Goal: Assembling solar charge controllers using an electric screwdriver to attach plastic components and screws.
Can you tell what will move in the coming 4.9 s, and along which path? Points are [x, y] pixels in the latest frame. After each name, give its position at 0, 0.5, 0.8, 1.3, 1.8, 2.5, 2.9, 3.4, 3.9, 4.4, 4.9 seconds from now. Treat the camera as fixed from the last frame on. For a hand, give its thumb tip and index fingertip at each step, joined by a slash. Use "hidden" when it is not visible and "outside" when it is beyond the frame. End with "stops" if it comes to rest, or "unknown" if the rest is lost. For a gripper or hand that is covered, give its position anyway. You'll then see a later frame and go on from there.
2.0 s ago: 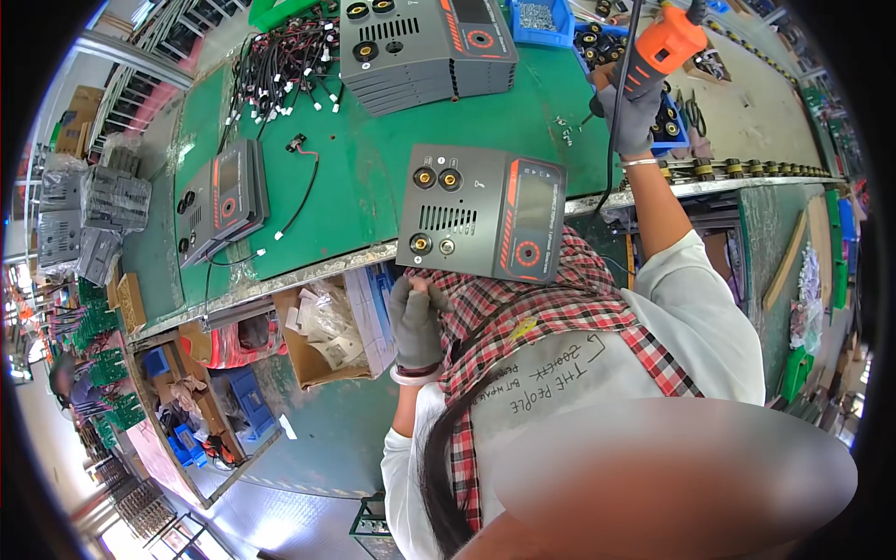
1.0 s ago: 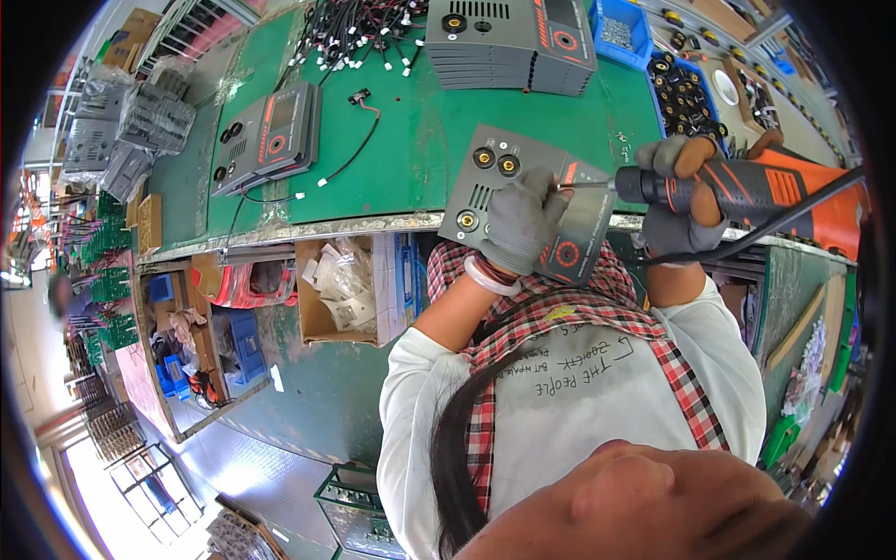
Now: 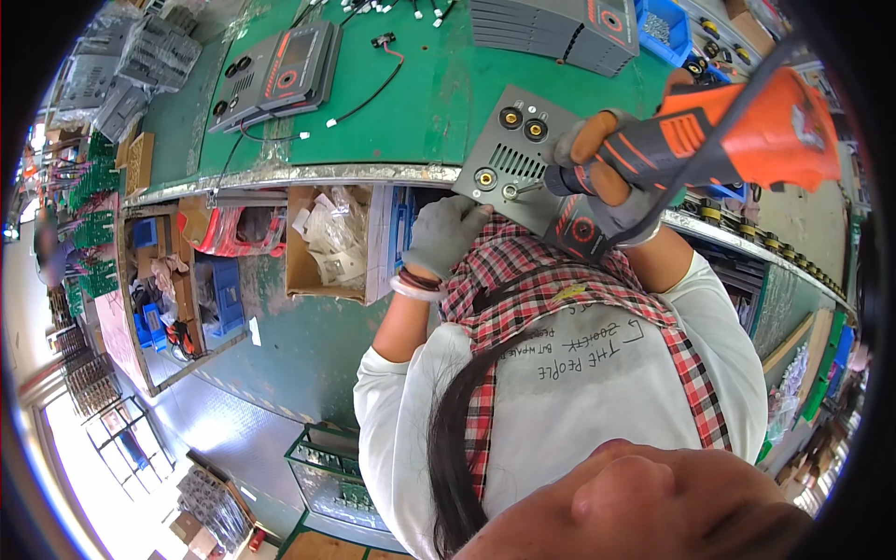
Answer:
orange electric screwdriver: [700, 140] [637, 119] [608, 104] [571, 82] [741, 152] [743, 141] [765, 137] [772, 159] [751, 152] [758, 169] [777, 190]
grey plastic controller panel: [543, 168] [530, 166] [528, 168] [533, 172] [286, 85] [266, 72] [259, 79] stops
left hand: [490, 211]/[472, 211] [494, 213]/[509, 194] [497, 216]/[509, 197] [501, 212]/[509, 188] [258, 132]/[260, 122] [290, 70]/[287, 77] [564, 139]/[559, 134] [632, 130]/[625, 120] [617, 113]/[611, 114] [625, 144]/[609, 135] [615, 157]/[603, 147]
right hand: [580, 173]/[583, 159] [511, 176]/[514, 163] [495, 192]/[495, 169] [492, 189]/[488, 155] [687, 157]/[674, 139] [668, 130]/[666, 129] [704, 110]/[704, 107] [715, 121]/[717, 118] [709, 124]/[735, 117] [702, 137]/[743, 137] [732, 165]/[745, 161]

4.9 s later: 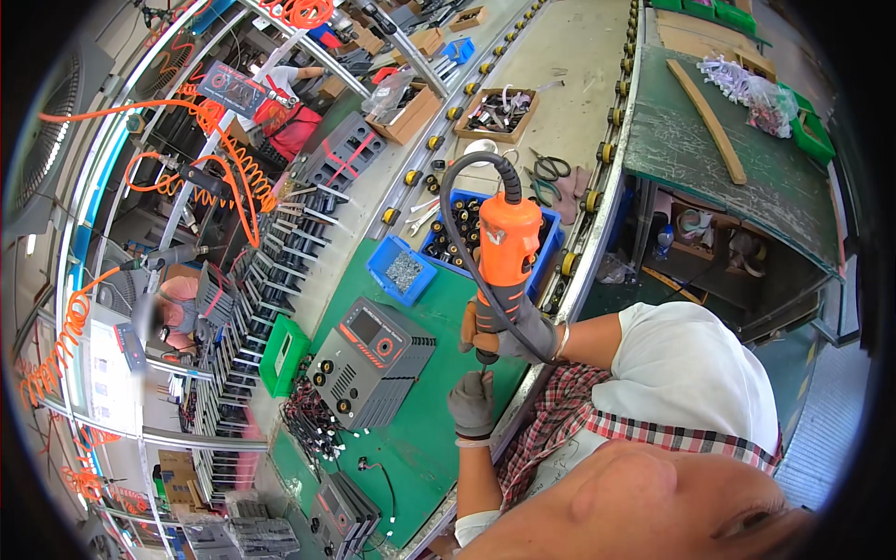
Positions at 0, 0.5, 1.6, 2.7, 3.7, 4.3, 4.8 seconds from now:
orange electric screwdriver: [505, 259] [517, 277] [522, 270] [509, 276] [457, 327] [457, 351] [437, 358]
grey plastic controller panel: [360, 357] [360, 357] [386, 399] [446, 447] [446, 447] [451, 451] [468, 451]
black and red wire with socket: [389, 487] [389, 487] hidden [366, 462] [508, 494] [498, 478] [489, 466]
left hand: [491, 371]/[480, 379] [520, 396]/[508, 400] [411, 454]/[377, 443] [369, 459]/[365, 459] [528, 494]/[527, 487] [490, 479]/[494, 468] [498, 465]/[492, 458]
right hand: [472, 337]/[472, 315] [495, 368]/[487, 363] [537, 326]/[485, 266] [507, 314]/[479, 245] [466, 359]/[431, 299] [467, 366]/[443, 352] [450, 378]/[445, 380]

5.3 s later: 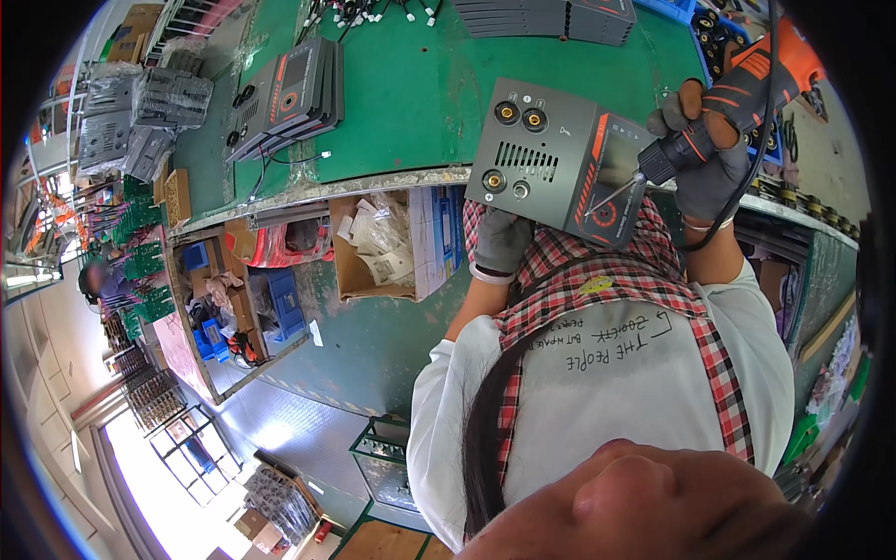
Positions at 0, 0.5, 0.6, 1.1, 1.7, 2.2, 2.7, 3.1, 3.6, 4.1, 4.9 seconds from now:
orange electric screwdriver: [739, 101] [737, 102] [735, 100] [727, 99] [663, 64] [599, 61] [625, 66] [762, 45] [802, 107] [791, 164] [664, 93]
left hand: [511, 206]/[516, 176] [521, 209]/[518, 181] [519, 209]/[522, 186] [521, 213]/[526, 184] [521, 211]/[524, 180] [524, 210]/[528, 190] [516, 203]/[522, 178] [505, 201]/[505, 210] [553, 156]/[545, 149] [581, 176]/[577, 167] [528, 211]/[533, 213]
right hand: [724, 125]/[691, 107] [709, 127]/[680, 108] [707, 128]/[679, 106] [696, 125]/[669, 110] [554, 133]/[558, 123] [515, 158]/[521, 145] [564, 133]/[551, 114] [696, 39]/[728, 29] [726, 73]/[721, 67] [737, 185]/[717, 149] [541, 164]/[545, 149]

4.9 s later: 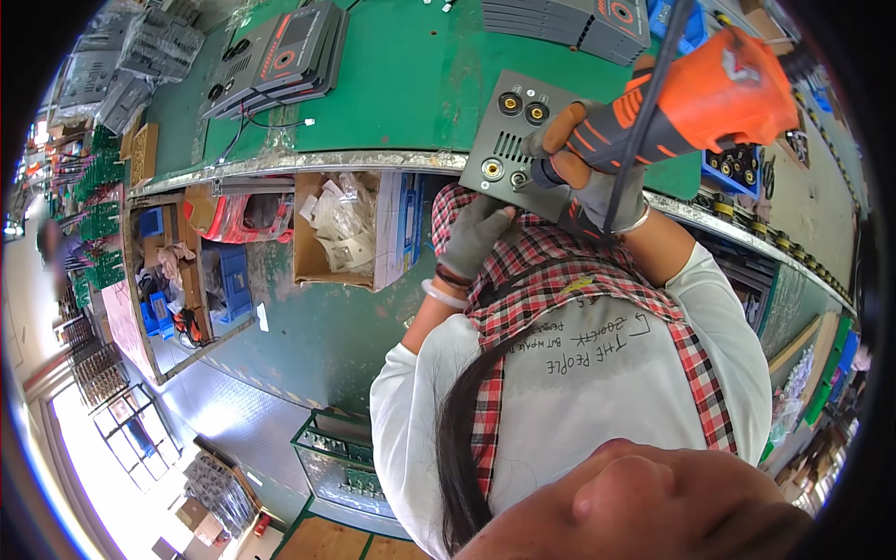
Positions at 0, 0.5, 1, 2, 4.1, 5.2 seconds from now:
orange electric screwdriver: [679, 112] [639, 98] [645, 96] [792, 169] [808, 205] [832, 259]
grey plastic controller panel: [546, 151] [541, 154] [537, 148] [271, 52] [261, 54] [261, 54]
grey plastic controller panel: [571, 7] [571, 7] [571, 7] [571, 7] [571, 7] [555, 106]
left hand: [509, 207]/[513, 211] [518, 213]/[526, 192] [505, 186]/[509, 168] [212, 106]/[198, 116] [575, 73]/[571, 10] [474, 160]/[477, 103]
right hand: [547, 157]/[556, 143] [518, 174]/[524, 164] [561, 150]/[540, 146] [734, 136]/[732, 131] [781, 209]/[759, 177] [814, 260]/[805, 231]

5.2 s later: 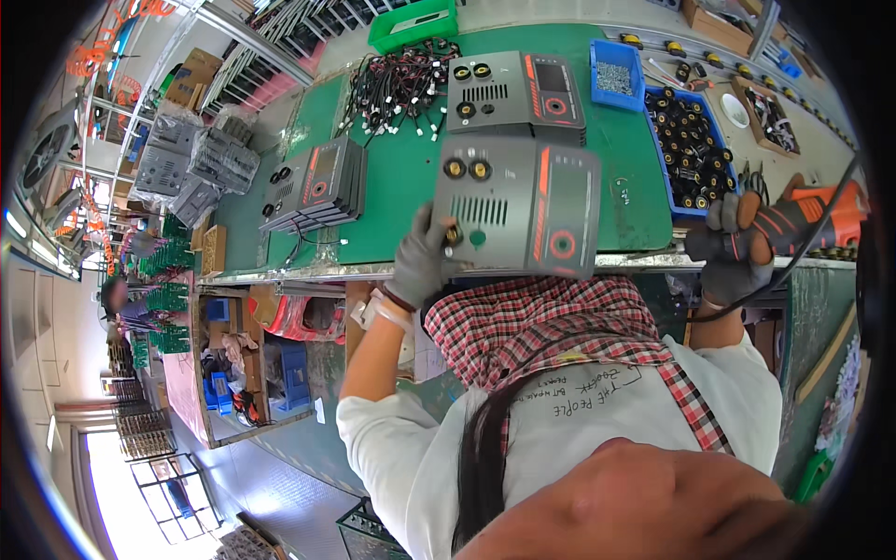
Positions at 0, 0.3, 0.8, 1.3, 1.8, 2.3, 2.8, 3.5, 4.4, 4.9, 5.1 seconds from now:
orange electric screwdriver: [787, 224] [763, 215] [730, 168] [737, 165] [682, 164] [643, 182] [608, 184] [534, 151] [477, 174] [659, 104] [667, 102]
grey plastic controller panel: [515, 204] [513, 245] [513, 242] [513, 242] [513, 242] [510, 241] [509, 260] [505, 260] [521, 262] [513, 250] [511, 246]
black and red wire with socket: hidden hidden [373, 124] [347, 107] [364, 311] [487, 269] [484, 290] [486, 285] hidden hidden hidden
left hand: [465, 261]/[453, 218] [469, 294]/[456, 251] [374, 138]/[371, 136] [358, 109]/[353, 112] [370, 308]/[370, 303] [471, 288]/[489, 271] [472, 301]/[482, 282] [479, 295]/[488, 271] [497, 295]/[499, 274] [476, 282]/[480, 284] [455, 293]/[462, 306]
right hand: [759, 239]/[750, 217] [718, 242]/[711, 213] [694, 182]/[698, 143] [704, 175]/[701, 172] [672, 186]/[672, 151] [628, 204]/[627, 177] [590, 211]/[582, 190] [478, 228]/[478, 214] [447, 257]/[447, 215] [592, 141]/[601, 128] [623, 126]/[651, 105]

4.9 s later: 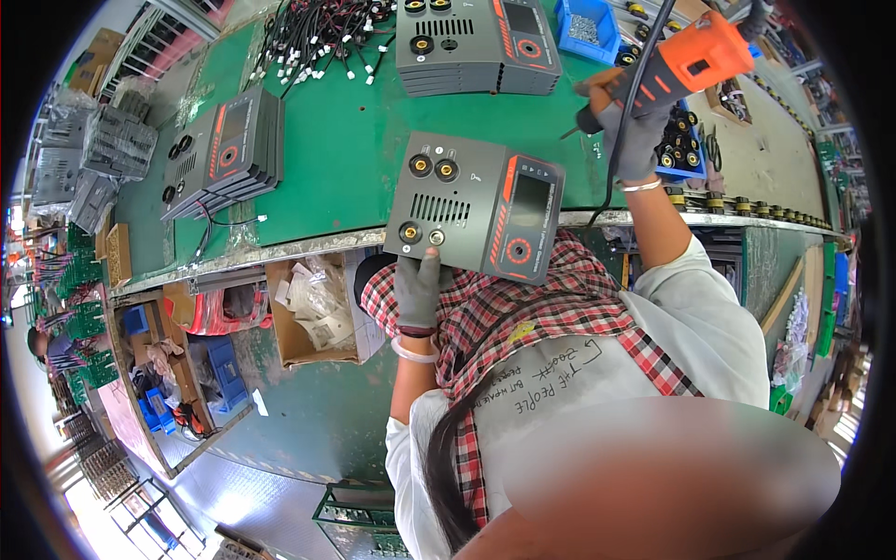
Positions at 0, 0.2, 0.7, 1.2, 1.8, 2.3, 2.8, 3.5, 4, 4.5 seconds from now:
orange electric screwdriver: [675, 70] [665, 66] [704, 134] [689, 152] [697, 168] [650, 157] [536, 123] [436, 114] [699, 153] [733, 117]
grey plastic controller panel: [476, 207] [474, 202] [474, 202] [474, 202] [474, 202] [474, 202] [467, 205] [476, 210] [247, 157] [177, 171]
left hand: [431, 246]/[432, 247] [410, 262]/[416, 276] [506, 205]/[501, 192] [503, 241]/[499, 228] [496, 247]/[492, 236] [497, 271]/[496, 264] [446, 261]/[450, 247] [446, 252]/[449, 231] [228, 208]/[228, 199] [155, 217]/[151, 215]
right hand: [593, 93]/[601, 80] [611, 81]/[646, 65] [646, 152]/[627, 125] [624, 195]/[607, 164] [600, 232]/[594, 195] [583, 233]/[576, 196] [441, 217]/[448, 191] [401, 237]/[385, 188] [660, 180]/[640, 141] [648, 104]/[649, 98]

